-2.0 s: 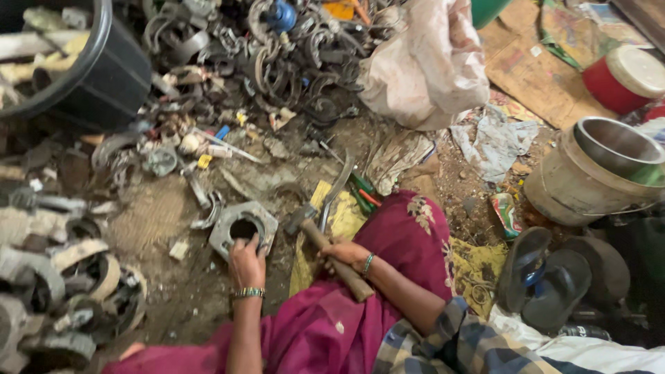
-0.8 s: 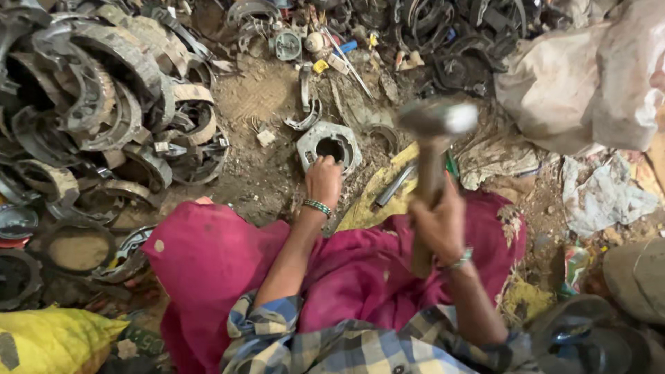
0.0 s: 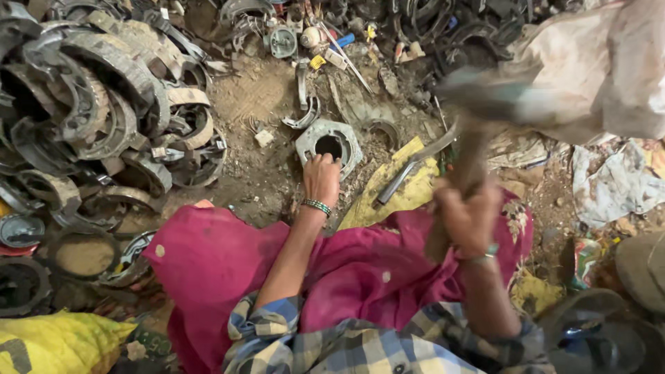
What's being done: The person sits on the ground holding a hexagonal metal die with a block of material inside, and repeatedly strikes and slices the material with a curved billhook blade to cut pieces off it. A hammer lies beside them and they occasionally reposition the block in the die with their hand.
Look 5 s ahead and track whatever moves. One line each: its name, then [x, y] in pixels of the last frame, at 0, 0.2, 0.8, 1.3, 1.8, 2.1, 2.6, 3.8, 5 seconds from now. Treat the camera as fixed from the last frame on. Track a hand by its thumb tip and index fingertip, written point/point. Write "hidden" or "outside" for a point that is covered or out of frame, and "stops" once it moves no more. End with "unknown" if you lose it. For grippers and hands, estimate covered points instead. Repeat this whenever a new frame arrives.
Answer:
wooden-handled hammer: [470, 145] [584, 167] [463, 139] [389, 173] [592, 165] [383, 190] [587, 166] [399, 190] [403, 202]
small curved brake shoe piece: [344, 153] [345, 154] [343, 153] [342, 150] [344, 151] [330, 142] [343, 148] [343, 147] [340, 143]
left hand: [338, 168]/[337, 167] [339, 169]/[337, 171] [337, 169]/[336, 169] [337, 167]/[335, 169] [338, 170]/[341, 159] [331, 164]/[331, 162] [344, 168]/[343, 157] [339, 161]/[342, 158] [342, 164]/[340, 141]
right hand: [445, 183]/[453, 166] [520, 170]/[540, 162] [437, 177]/[450, 162] [378, 189]/[389, 178] [523, 175]/[554, 163] [378, 203]/[392, 185] [508, 171]/[517, 167] [387, 203]/[399, 191] [396, 208]/[396, 204]

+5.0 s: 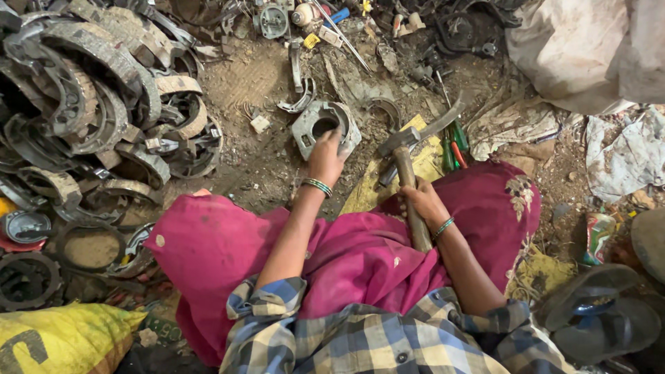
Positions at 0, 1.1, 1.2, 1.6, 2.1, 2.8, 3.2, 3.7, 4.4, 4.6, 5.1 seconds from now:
wooden-handled hammer: [407, 182] [440, 115] [388, 143] [433, 145] [462, 149] [457, 146] stops
curved billhook blade: [427, 133] [427, 133] [427, 133] [427, 133] [427, 133] [427, 133] [433, 133] [433, 134] [441, 138] [435, 129] [364, 140]
small curved brake shoe piece: [341, 125] [342, 136] [343, 136] [336, 137] [323, 143] [323, 137] [328, 138] [329, 135] stops
left hand: [343, 146]/[340, 123] [337, 146]/[326, 155] [336, 145]/[327, 151] [327, 161]/[330, 145] [323, 168]/[320, 133] [318, 148]/[320, 130] [323, 143]/[320, 132] [321, 144]/[320, 124] [323, 147]/[318, 114] [324, 148]/[320, 117] [323, 149]/[319, 127]
right hand: [400, 189]/[401, 185] [414, 151]/[433, 136] [381, 165]/[393, 147] [421, 150]/[421, 147] [456, 127]/[455, 131] [395, 149]/[406, 147] [383, 149]/[408, 137] [386, 149]/[409, 136] [410, 158]/[406, 156] [392, 167]/[400, 153] [371, 190]/[374, 175]

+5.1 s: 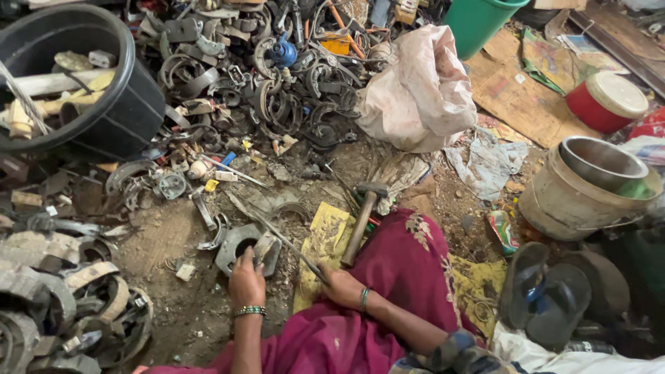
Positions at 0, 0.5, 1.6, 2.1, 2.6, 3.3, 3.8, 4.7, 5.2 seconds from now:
curved billhook blade: [286, 243] [413, 153] [320, 174] [290, 230] [425, 183] [329, 171] [296, 240] stops
left hand: [261, 265]/[249, 247] [266, 254]/[264, 243] [264, 255]/[264, 245] [266, 254]/[267, 245] [260, 259]/[260, 253] [257, 271]/[250, 255] [253, 271]/[243, 252] stops
right hand: [320, 280]/[317, 265] [373, 218]/[374, 203] [345, 236]/[345, 244] [320, 262]/[325, 258] [351, 216]/[351, 213] [324, 253]/[325, 244] [315, 272]/[322, 273] [313, 280]/[320, 278] [311, 276]/[318, 270]

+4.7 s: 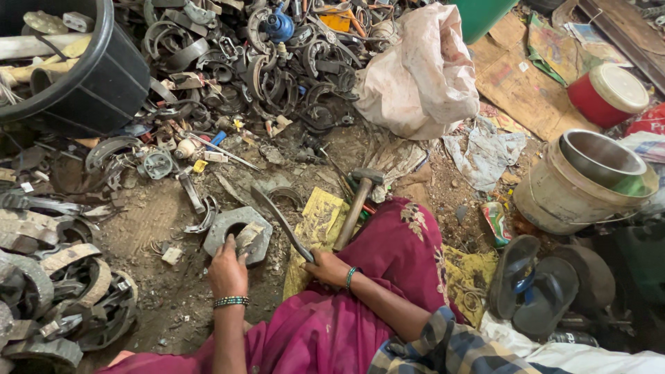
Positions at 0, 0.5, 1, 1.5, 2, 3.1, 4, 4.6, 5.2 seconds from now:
curved billhook blade: [285, 225] [284, 224] [438, 140] [311, 177] [277, 217] [432, 154] [285, 216] [300, 198] [370, 156]
small curved brake shoe piece: [247, 237] [248, 234] [261, 226] [260, 224] [264, 229] [263, 234] stops
left hand: [243, 256]/[230, 235] [246, 252]/[232, 234] [254, 238]/[250, 234] [250, 232]/[249, 230] [257, 237]/[254, 234] [254, 245]/[253, 243] [252, 246]/[251, 237] [251, 246]/[251, 242] [254, 246]/[255, 242]
right hand: [304, 264]/[311, 263] [303, 260]/[310, 255] [371, 194]/[372, 189] [333, 230]/[335, 226] [319, 239]/[321, 235] [373, 192]/[369, 193] [318, 245]/[322, 244] [326, 231]/[326, 221] [339, 217]/[340, 213]

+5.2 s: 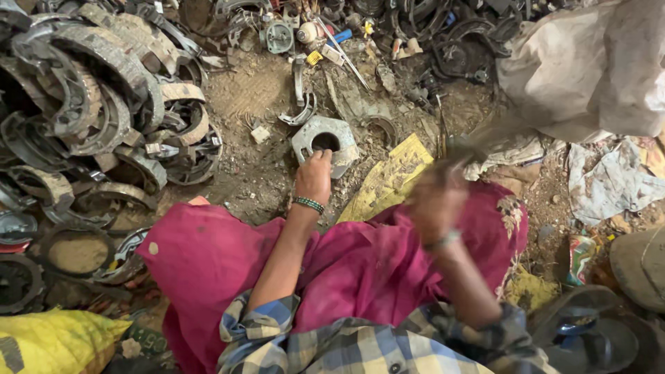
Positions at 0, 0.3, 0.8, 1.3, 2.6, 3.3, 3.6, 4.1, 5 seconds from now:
curved billhook blade: [499, 130] [409, 106] [371, 145] [556, 173] [595, 190] [587, 171] [399, 125] [358, 147] [445, 94]
right hand: [427, 176]/[429, 173] [401, 188]/[408, 179] [385, 188]/[390, 185] [436, 187]/[433, 188] [472, 183]/[467, 179] [476, 172]/[472, 172] [396, 190]/[406, 185] [384, 192]/[391, 189] [418, 177]/[418, 175]

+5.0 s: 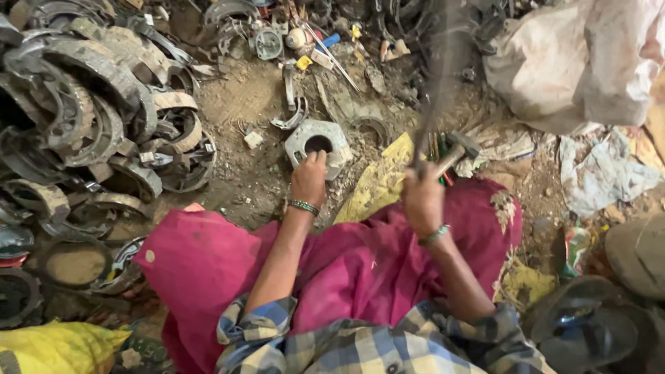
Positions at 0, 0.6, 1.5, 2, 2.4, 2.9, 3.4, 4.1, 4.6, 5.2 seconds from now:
curved billhook blade: [434, 93] [410, 102] [375, 151] [374, 152] [376, 151] [376, 152] [374, 151] [425, 112] [449, 100] [416, 95]
small curved brake shoe piece: [337, 157] [334, 157] [337, 156] [328, 155] [327, 157] [324, 153] [330, 151] stops
left hand: [320, 166]/[322, 155] [319, 164]/[319, 154] [337, 172]/[336, 146] [335, 162]/[325, 143] [324, 153]/[322, 143] [322, 158]/[310, 133] [322, 151]/[315, 146] [323, 151]/[319, 145] [326, 148]/[323, 141] [331, 151]/[326, 146]
right hand: [412, 176]/[412, 174] [397, 178]/[400, 176] [376, 194]/[383, 197] [375, 196]/[383, 199] [375, 199]/[384, 196] [374, 199]/[384, 199] [371, 196]/[381, 195] [394, 202]/[405, 190] [416, 195]/[425, 187] [407, 191]/[413, 182]

